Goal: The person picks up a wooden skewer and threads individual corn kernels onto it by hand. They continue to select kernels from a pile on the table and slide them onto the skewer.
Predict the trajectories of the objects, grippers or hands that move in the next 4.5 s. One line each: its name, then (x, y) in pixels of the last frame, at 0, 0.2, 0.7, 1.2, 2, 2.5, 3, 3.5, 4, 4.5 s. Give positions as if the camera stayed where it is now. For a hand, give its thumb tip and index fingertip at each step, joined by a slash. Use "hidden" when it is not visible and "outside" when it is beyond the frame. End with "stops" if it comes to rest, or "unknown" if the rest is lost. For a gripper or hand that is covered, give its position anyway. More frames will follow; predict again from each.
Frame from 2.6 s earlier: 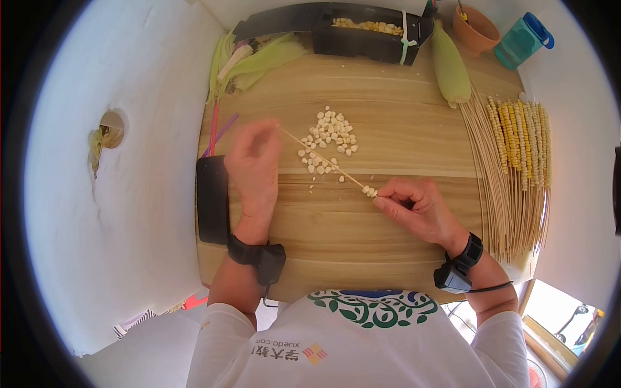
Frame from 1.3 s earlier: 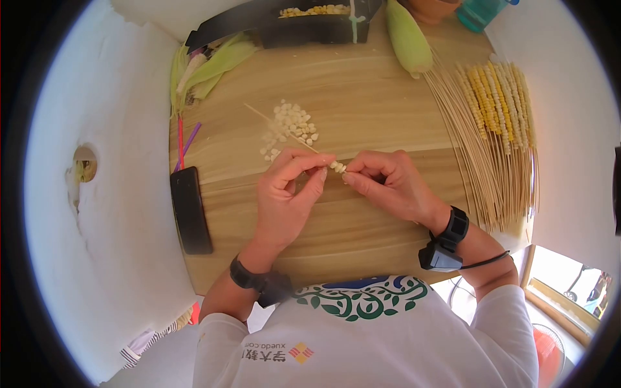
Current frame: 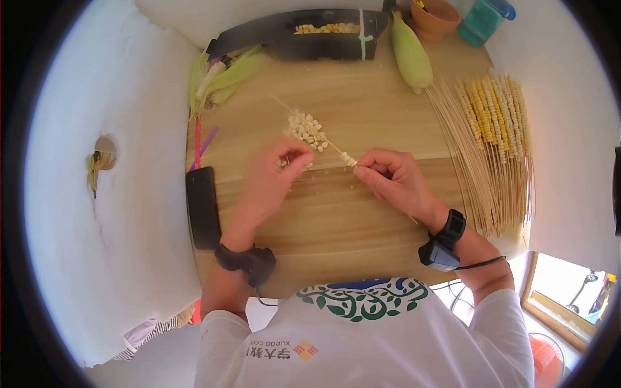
wooden skewer: (342, 153) (340, 152) (331, 180) (333, 177) (333, 177) (332, 178) (334, 179) (334, 180) (337, 176) (339, 175)
pale corn kernel: (344, 156) (343, 155) (341, 186) (343, 183) (343, 184) (343, 184) (344, 184) (344, 185) (346, 181) hidden
pale corn kernel: hidden (272, 126) (259, 132) (259, 131) (259, 131) (261, 132) (263, 133) (263, 133) (312, 158) (348, 180)
left hand: (306, 160)/(304, 158) (266, 129)/(271, 126) (250, 127)/(257, 123) (250, 129)/(257, 127) (249, 132)/(253, 127) unknown
right hand: (360, 172)/(362, 180) (357, 171)/(359, 178) (359, 200)/(362, 205) (360, 197)/(363, 202) (360, 198)/(365, 201) (359, 200)/(363, 200) (359, 200)/(363, 200) (359, 201)/(363, 200) (363, 197)/(364, 194) (364, 197)/(364, 194)

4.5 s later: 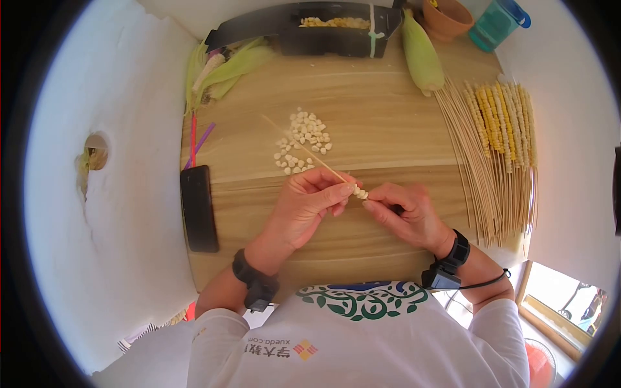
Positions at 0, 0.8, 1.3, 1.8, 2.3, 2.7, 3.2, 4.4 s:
wooden skewer: (344, 181) (351, 164) (349, 166) (345, 178) (340, 184) stops
pale corn kernel: (353, 187) (359, 171) (357, 173) (352, 184) (349, 189) stops
pale corn kernel: hidden hidden (306, 165) (267, 130) stops
left hand: (344, 188)/(350, 180) (297, 174)/(295, 165) (299, 169)/(298, 163) (258, 136)/(261, 128) (254, 136)/(256, 127) stops
right hand: (370, 206)/(370, 202) (375, 194)/(378, 196) (375, 195)/(378, 197) (372, 204)/(374, 205) (370, 208)/(372, 208) stops

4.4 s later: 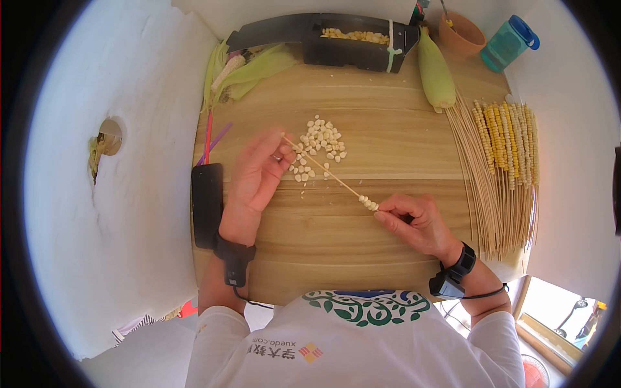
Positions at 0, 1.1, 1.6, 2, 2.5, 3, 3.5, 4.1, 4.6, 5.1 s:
wooden skewer: (354, 192) (359, 189) (370, 172) (369, 173) (368, 174) (366, 176) (354, 191) stops
pale corn kernel: (282, 135) (364, 192) (373, 175) (372, 176) (371, 177) (369, 179) (359, 195) stops
pale corn kernel: hidden hidden hidden hidden (333, 175) (318, 158) (285, 133) stops
left hand: (272, 137)/(280, 130) (357, 193)/(363, 187) (320, 169)/(320, 159) (326, 174)/(325, 166) (327, 179)/(327, 172) (313, 164)/(311, 158) (280, 141)/(278, 128) (280, 141)/(276, 129) (283, 144)/(279, 134) (276, 137)/(278, 128)
right hand: (381, 217)/(383, 215) (385, 213)/(384, 213) (389, 200)/(391, 204) (389, 201)/(391, 204) (389, 202)/(391, 204) (389, 203)/(390, 207) (383, 215)/(384, 216) stops

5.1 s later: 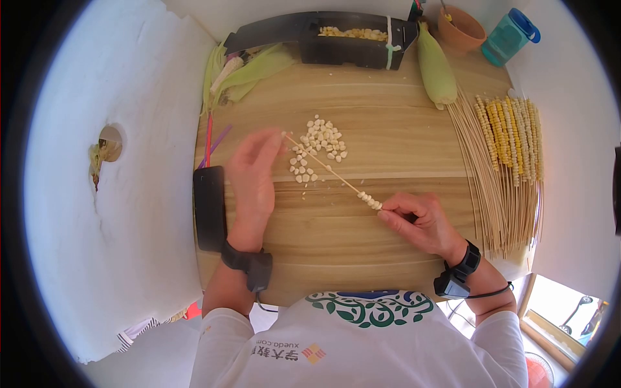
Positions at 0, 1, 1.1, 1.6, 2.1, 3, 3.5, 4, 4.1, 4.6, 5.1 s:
wooden skewer: (355, 190) (355, 192) (356, 192) (358, 187) (366, 177) (366, 176) (356, 191) stops
pale corn kernel: (283, 134) (286, 137) (288, 138) (348, 177) (367, 179) (367, 177) (358, 193) stops
left hand: (275, 139)/(277, 129) (277, 139)/(286, 134) (279, 141)/(288, 136) (340, 179)/(345, 175) (337, 175)/(339, 165) (322, 169)/(320, 165) (272, 140)/(277, 132) stops
right hand: (385, 217)/(387, 215) (385, 216)/(386, 215) (385, 217)/(385, 215) (388, 212)/(386, 211) (390, 207)/(391, 208) (391, 205)/(392, 206) (386, 216)/(386, 215) stops

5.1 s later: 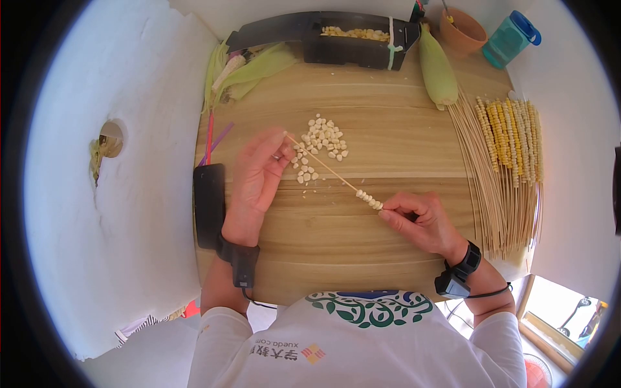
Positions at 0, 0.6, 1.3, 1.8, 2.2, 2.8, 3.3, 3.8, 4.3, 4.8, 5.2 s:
pale corn kernel: (285, 133) (285, 134) (287, 136) (289, 138) (328, 162) (359, 190) (360, 182) stops
pale corn kernel: hidden hidden hidden hidden hidden hidden (324, 182) (324, 182) (322, 178) (315, 164) (300, 169)
left hand: (276, 138)/(280, 131) (275, 137)/(280, 132) (278, 138)/(283, 134) (278, 139)/(287, 134) (318, 163)/(322, 158) (352, 193)/(355, 186) (313, 156)/(315, 150) (302, 182)/(302, 172) (318, 179)/(314, 174) (309, 168)/(308, 162) (285, 142)/(284, 139)

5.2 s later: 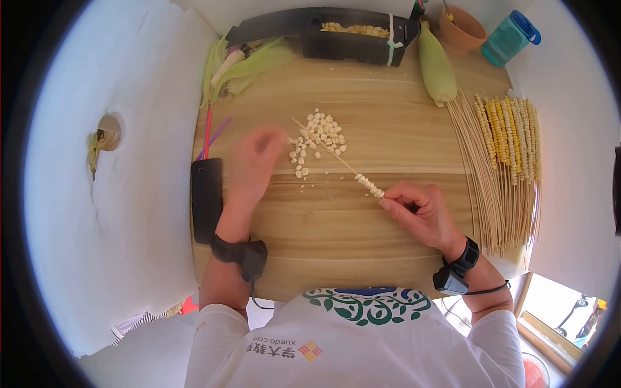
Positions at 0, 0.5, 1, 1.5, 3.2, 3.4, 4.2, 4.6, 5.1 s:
pale corn kernel: (299, 163) (282, 169) (278, 161) hidden (283, 129) (283, 129) (285, 130) stops
left hand: (284, 136)/(282, 133) (271, 149)/(270, 143) (274, 164)/(275, 157) (271, 141)/(270, 135) (281, 136)/(279, 125) (281, 136)/(278, 126) (281, 137)/(278, 127) (281, 139)/(279, 127) (283, 139)/(283, 128)

